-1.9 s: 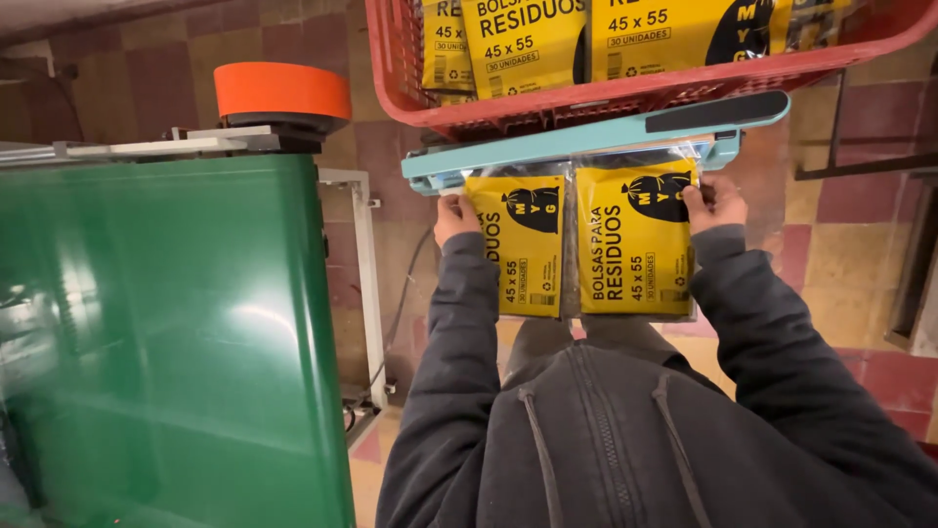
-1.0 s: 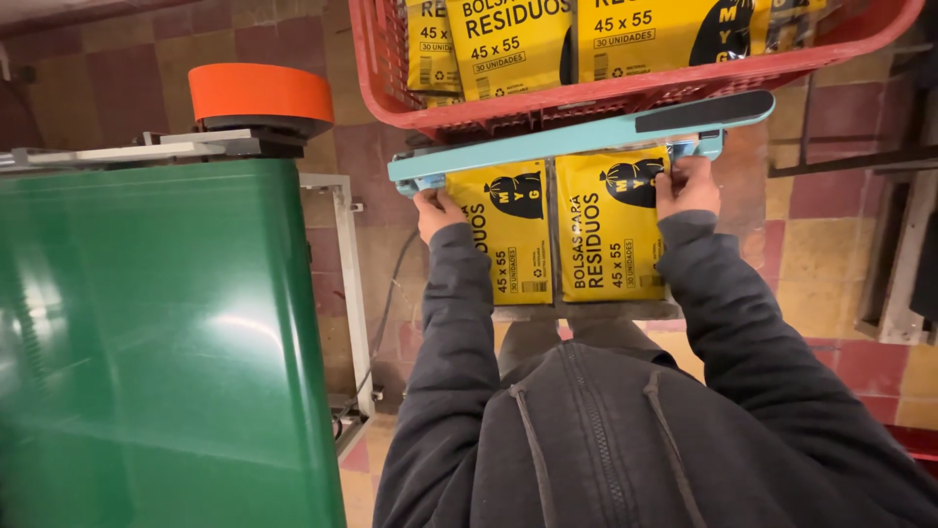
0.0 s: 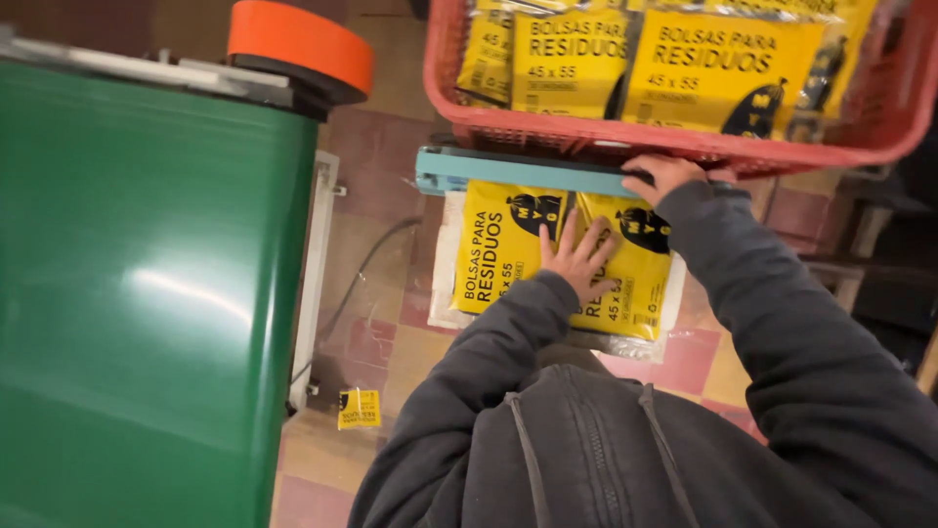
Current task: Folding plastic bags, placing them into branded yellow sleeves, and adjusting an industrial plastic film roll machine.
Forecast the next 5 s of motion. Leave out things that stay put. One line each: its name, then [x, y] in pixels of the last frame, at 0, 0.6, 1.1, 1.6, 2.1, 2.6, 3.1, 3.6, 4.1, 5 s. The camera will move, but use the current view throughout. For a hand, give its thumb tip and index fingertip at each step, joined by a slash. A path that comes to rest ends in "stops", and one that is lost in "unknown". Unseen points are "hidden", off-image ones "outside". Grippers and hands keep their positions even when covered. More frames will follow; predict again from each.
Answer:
yellow pack of trash bags: [510, 249] [510, 237] [510, 237] [512, 252] [512, 244] [528, 259] [518, 240] [562, 248] [583, 270] [525, 278]
yellow pack of trash bags: [621, 267] [608, 262] [616, 257] [615, 278] [616, 267] [637, 275] [551, 284] [603, 280] [618, 288] [592, 291]
turquoise heat sealer arm: [583, 177] [563, 165] [561, 161] [579, 186] [607, 176] stops
left hand: [612, 285]/[613, 233] [583, 337]/[592, 315] [571, 323]/[592, 308] [541, 320]/[543, 299] [497, 243]/[454, 212] [495, 256]/[482, 241] [477, 253]/[473, 234] [469, 265]/[460, 256] [536, 304]/[526, 295] [498, 243]/[490, 244]
right hand: [623, 181]/[627, 164] [626, 170]/[629, 149] [629, 170]/[635, 150] [624, 187]/[628, 167] [628, 241]/[630, 237] [653, 283]/[659, 266] [584, 275]/[573, 261] [640, 277]/[629, 257] [652, 294]/[641, 272] [624, 286]/[631, 274]

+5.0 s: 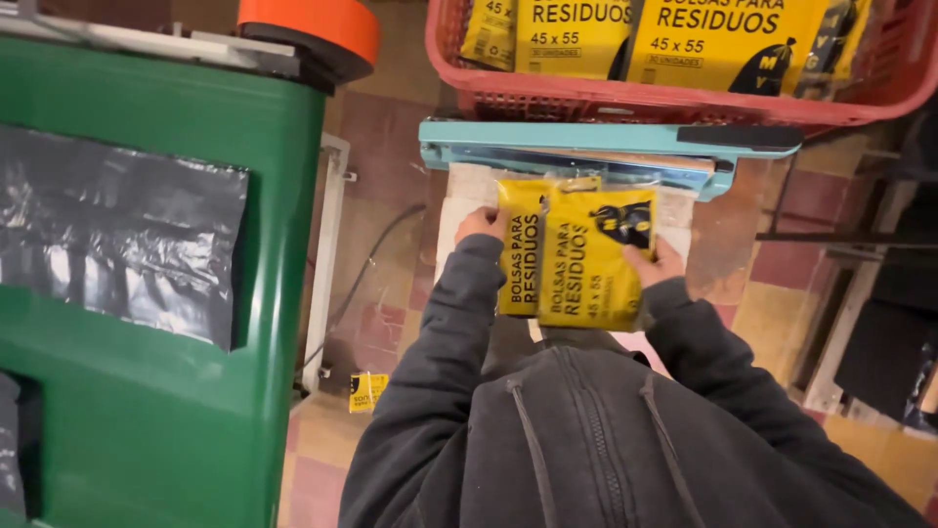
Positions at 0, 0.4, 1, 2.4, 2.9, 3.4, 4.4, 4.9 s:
yellow pack of trash bags: [531, 246] [520, 225] [515, 219] [514, 215] [505, 208] stops
yellow pack of trash bags: [596, 257] [632, 242] [628, 233] [628, 233] [628, 219] [614, 218] stops
turquoise heat sealer arm: [610, 136] [610, 136] [610, 136] [591, 142] [557, 133] [558, 126] [557, 113] [572, 131]
left hand: [503, 207]/[495, 210] [478, 182]/[474, 180] [565, 217]/[551, 164] [627, 252]/[634, 192] [596, 287]/[618, 271] [548, 284]/[540, 238] [516, 284]/[532, 268] [542, 326]/[538, 269]
right hand: [627, 248]/[634, 237] [664, 229]/[690, 213] [579, 227]/[599, 171] [649, 140]/[652, 130] [634, 139]/[637, 120] [631, 140]/[637, 107] [625, 122]/[632, 93] [628, 135]/[632, 115]

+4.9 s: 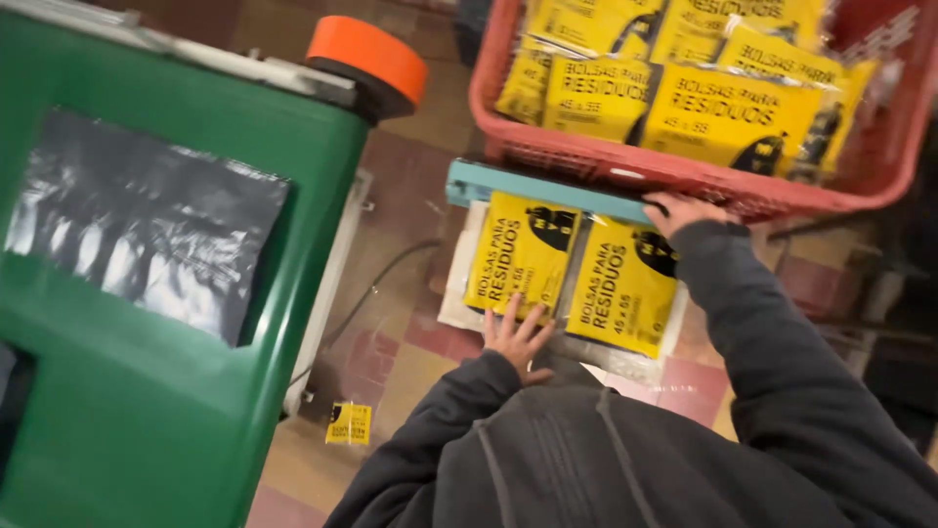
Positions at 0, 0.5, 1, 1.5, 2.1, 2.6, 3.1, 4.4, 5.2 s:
yellow pack of trash bags: [525, 257] [524, 257] [531, 259] [526, 268] [542, 291] hidden hidden hidden hidden
yellow pack of trash bags: [627, 286] [627, 286] [627, 286] [621, 296] [532, 281] hidden hidden hidden hidden
stack of black plastic bags: [9, 393] [9, 393] [9, 393] [9, 393] [9, 393] [9, 393] outside [174, 417] [155, 463]
left hand: [549, 377]/[551, 320] [549, 381]/[552, 326] [523, 254]/[480, 227] [507, 262]/[498, 257] [501, 323]/[472, 279] [105, 466]/[77, 466] [53, 445]/[8, 448] [100, 514]/[108, 511] [117, 490]/[81, 481]
right hand: [646, 209]/[650, 193] [646, 209]/[651, 195] [649, 258]/[653, 240] [640, 304]/[637, 285] [572, 272]/[558, 234] [299, 256]/[287, 241] [4, 359]/[52, 358] [81, 379]/[66, 361] [96, 515]/[58, 494]

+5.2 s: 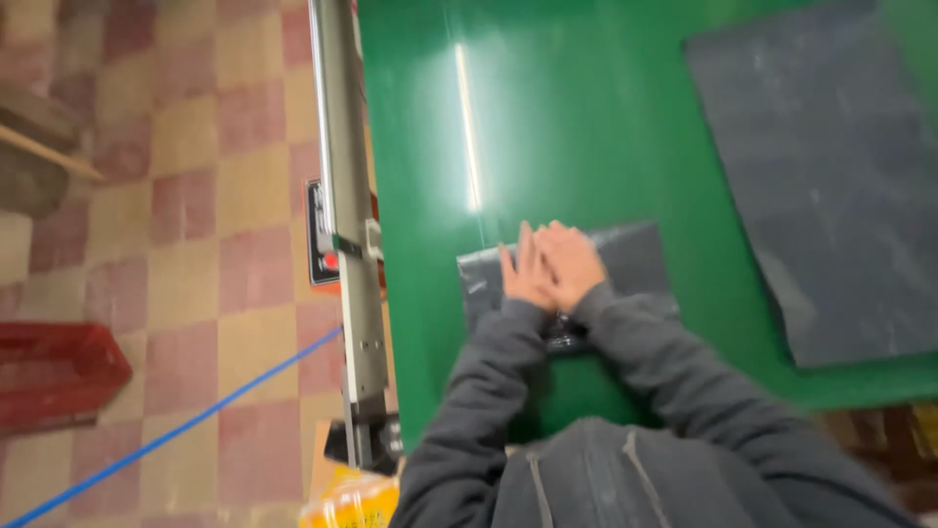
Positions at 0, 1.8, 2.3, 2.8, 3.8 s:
stack of black plastic bags: [567, 286] [606, 328] [606, 328] [614, 322] [602, 389]
left hand: [547, 278]/[541, 240] [378, 275]/[324, 267] [369, 256]/[329, 243] [620, 323]/[591, 283] outside

